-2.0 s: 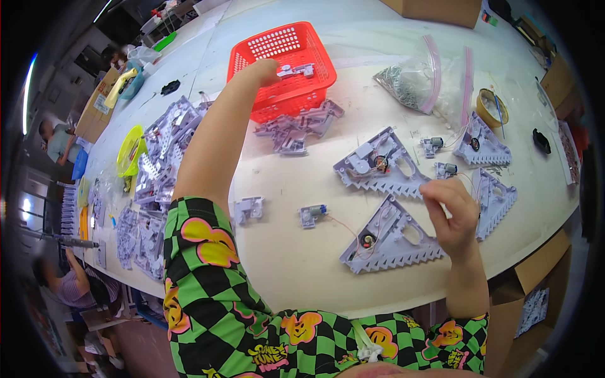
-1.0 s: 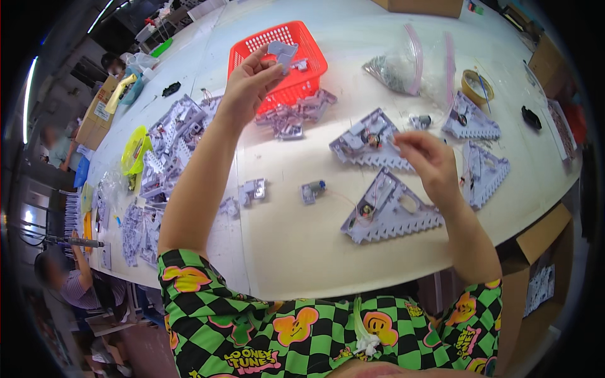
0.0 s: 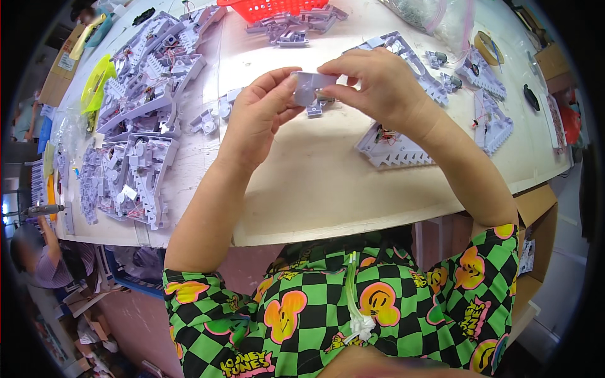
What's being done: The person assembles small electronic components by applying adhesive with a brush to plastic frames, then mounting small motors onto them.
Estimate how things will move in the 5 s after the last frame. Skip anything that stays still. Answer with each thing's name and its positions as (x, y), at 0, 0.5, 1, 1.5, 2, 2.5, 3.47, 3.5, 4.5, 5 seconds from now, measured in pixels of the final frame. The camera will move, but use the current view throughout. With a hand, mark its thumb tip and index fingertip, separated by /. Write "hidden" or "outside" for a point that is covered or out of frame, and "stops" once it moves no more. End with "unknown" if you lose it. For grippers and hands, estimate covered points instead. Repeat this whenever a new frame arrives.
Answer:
small lavender gearbox cover: (309, 89) (327, 101) (326, 104) (324, 103) (326, 98) (325, 98) (326, 100) (327, 100) (325, 94) (326, 93)
small motor in gearbox half: (316, 107) (314, 105) (314, 107) (321, 104) (329, 101) (329, 99) (331, 102) (332, 102) (329, 96) (331, 95)
left hand: (292, 82)/(296, 72) (312, 126)/(307, 92) (317, 126)/(312, 96) (325, 123)/(320, 89) (323, 118)/(319, 86) (327, 118)/(317, 89) (324, 118)/(321, 91) (324, 118)/(321, 91) (327, 112)/(318, 86) (323, 107)/(317, 83)
right hand: (329, 89)/(327, 72) (344, 98)/(341, 84) (343, 99)/(340, 88) (340, 99)/(341, 89) (357, 100)/(359, 95) (354, 102)/(355, 99) (362, 100)/(348, 90) (362, 100)/(348, 90) (361, 97)/(361, 92) (355, 102)/(354, 100)

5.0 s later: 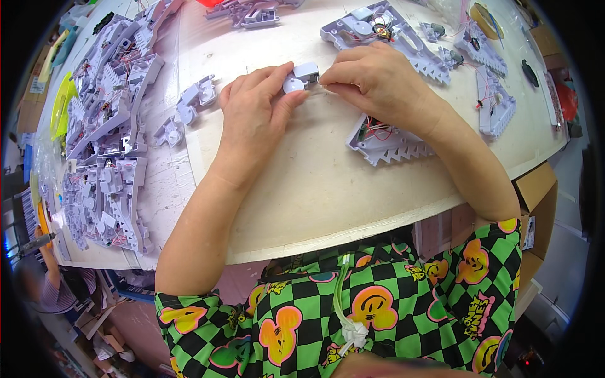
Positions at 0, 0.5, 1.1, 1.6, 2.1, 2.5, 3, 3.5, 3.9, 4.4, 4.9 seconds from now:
small lavender gearbox cover: (300, 77) (297, 82) (296, 73) (314, 101) (318, 91) (321, 71) (398, 82) (382, 84) (384, 89) (384, 95) (384, 95)
small motor in gearbox half: (305, 80) (303, 83) (301, 76) (315, 97) (320, 99) (322, 75) (398, 85) (382, 86) (384, 91) (384, 97) (384, 97)
triangular toothed plastic frame: (388, 142) (388, 142) (388, 142) (388, 142) (388, 142) (388, 142) (388, 142) (388, 142) (388, 142) (380, 111) (382, 112)
left hand: (298, 94)/(288, 67) (300, 103)/(290, 71) (291, 93)/(284, 68) (323, 127)/(309, 71) (301, 116)/(299, 80) (308, 96)/(302, 64) (336, 142)/(344, 121) (327, 136)/(334, 115) (329, 137)/(336, 115) (241, 65)/(241, 35) (316, 52)/(305, 15)
right hand: (335, 85)/(334, 82) (342, 84)/(318, 68) (338, 60)/(325, 52) (329, 88)/(340, 91) (336, 112)/(334, 75) (343, 82)/(333, 62) (404, 69)/(402, 76) (392, 78)/(390, 79) (403, 81)/(400, 75) (410, 99)/(408, 93) (403, 114)/(403, 110)

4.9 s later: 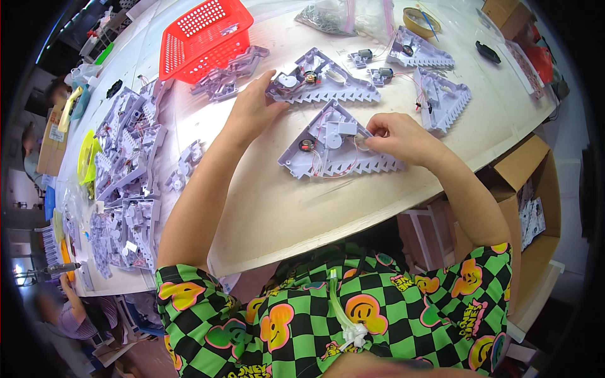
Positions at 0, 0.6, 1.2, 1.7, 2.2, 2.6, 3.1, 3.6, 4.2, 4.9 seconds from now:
small lavender gearbox cover: (337, 132) (353, 88) (329, 50) (344, 38) (324, 38) (322, 46) stops
small motor in gearbox half: (337, 134) (353, 90) (330, 52) (344, 40) (324, 40) (323, 47) stops
triangular toothed plastic frame: (336, 146) (349, 108) (321, 65) (337, 52) (318, 55) (319, 54) (317, 59) stops
triangular toothed plastic frame: (319, 81) (288, 73) (285, 73) (284, 69) (280, 75) stops
small lavender gearbox cover: hidden hidden hidden hidden hidden hidden hidden hidden (213, 40) (266, 47)
left hand: (286, 105)/(272, 73) (281, 109)/(256, 89) (301, 113)/(277, 94) (282, 106)/(266, 88) (286, 99)/(268, 88) (283, 107)/(269, 93) (184, 47)/(185, 38) (203, 73)/(209, 63) (213, 37)/(219, 30) (248, 31)/(255, 16)
right hand: (368, 143)/(372, 139) (374, 118)/(372, 123) (327, 74)/(327, 80) (345, 61)/(345, 67) (327, 61)/(328, 71) (335, 64)/(336, 83) (345, 98)/(354, 108) (349, 116)/(357, 118) (348, 123)/(354, 123) (384, 84)/(384, 81)

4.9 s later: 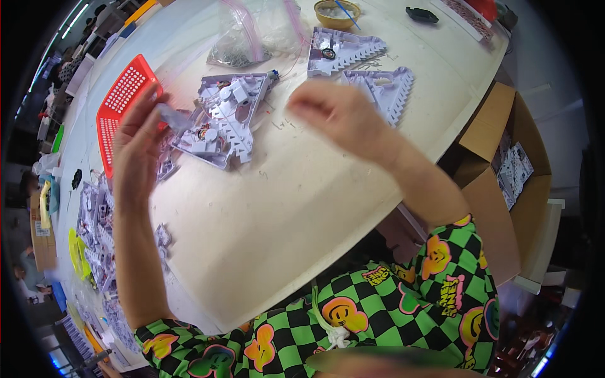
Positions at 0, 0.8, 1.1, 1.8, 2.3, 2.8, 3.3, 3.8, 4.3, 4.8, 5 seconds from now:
small lavender gearbox cover: (174, 118) hidden hidden (198, 228) (209, 225) (216, 221) (219, 211) (240, 204) (245, 202) (239, 203) (238, 205)
small motor in gearbox half: (285, 100) (279, 104) (272, 124) (223, 232) (223, 232) (223, 232) (223, 232) (231, 216) (234, 218) (229, 219) (228, 219)
triangular toothed plastic frame: (386, 92) (342, 108) (341, 122) (303, 201) stops
left hand: (151, 114)/(154, 90) (279, 113)/(271, 88) (271, 133)/(262, 107) (176, 211)/(193, 185) (156, 222)/(204, 185) (208, 223)/(208, 192) (208, 209)/(189, 178) (245, 218)/(222, 190) (244, 216)/(228, 194) (242, 219)/(220, 193) (241, 219)/(219, 193)
right hand: (291, 115)/(292, 109) (338, 80)/(337, 74) (338, 88)/(336, 84) (292, 138)/(291, 124) (216, 219)/(204, 210) (241, 226)/(228, 226) (226, 202)/(214, 197) (250, 194)/(241, 187) (255, 192)/(244, 188) (249, 190)/(238, 185) (246, 194)/(237, 190)

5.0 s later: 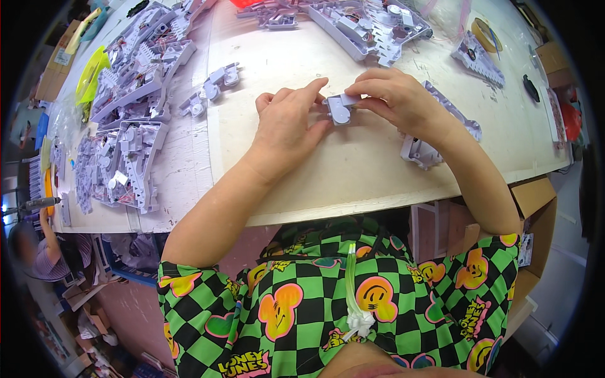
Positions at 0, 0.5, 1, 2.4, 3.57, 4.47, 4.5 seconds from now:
small lavender gearbox cover: (341, 108) (342, 104) (337, 105) (345, 108) (346, 108) (327, 99) (329, 98)
small motor in gearbox half: (332, 109) (350, 106) (353, 106) (349, 106) (350, 108) (328, 100) (332, 100)
left hand: (325, 126)/(326, 85) (336, 126)/(338, 92) (332, 124)/(332, 92) (335, 125)/(337, 96) (343, 128)/(345, 95) (324, 116)/(320, 89) (325, 115)/(322, 88)
right hand: (360, 103)/(353, 94) (366, 101)/(361, 88) (375, 104)/(372, 102) (370, 108)/(373, 103) (379, 111)/(361, 95) (347, 115)/(339, 90) (349, 114)/(342, 90)

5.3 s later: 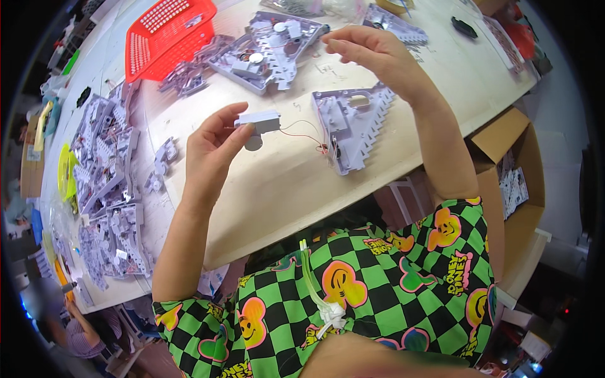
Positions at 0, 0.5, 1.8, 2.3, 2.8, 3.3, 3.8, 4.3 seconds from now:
small lavender gearbox cover: (257, 126) hidden (299, 127) (263, 157) (260, 145) (227, 146) (169, 167) (91, 226)
small motor in gearbox half: (262, 124) hidden (300, 129) (264, 159) (261, 146) (229, 147) (170, 169) (92, 227)
triangular toothed plastic frame: (351, 123) (345, 127) (311, 135) (267, 162) (254, 152) (220, 160) (182, 166) (96, 224)
left hand: (251, 125)/(250, 106) (339, 107)/(335, 101) (276, 151)/(271, 128) (234, 158)/(231, 141) (223, 159)/(236, 150) (203, 196)/(215, 180) (166, 218)/(171, 201) (108, 265)/(107, 256)
right hand: (335, 51)/(321, 46) (364, 87)/(361, 82) (356, 113)/(355, 108) (308, 122)/(310, 118) (309, 110)/(310, 108) (277, 107)/(278, 104) (237, 105)/(233, 95) (253, 108)/(247, 102)

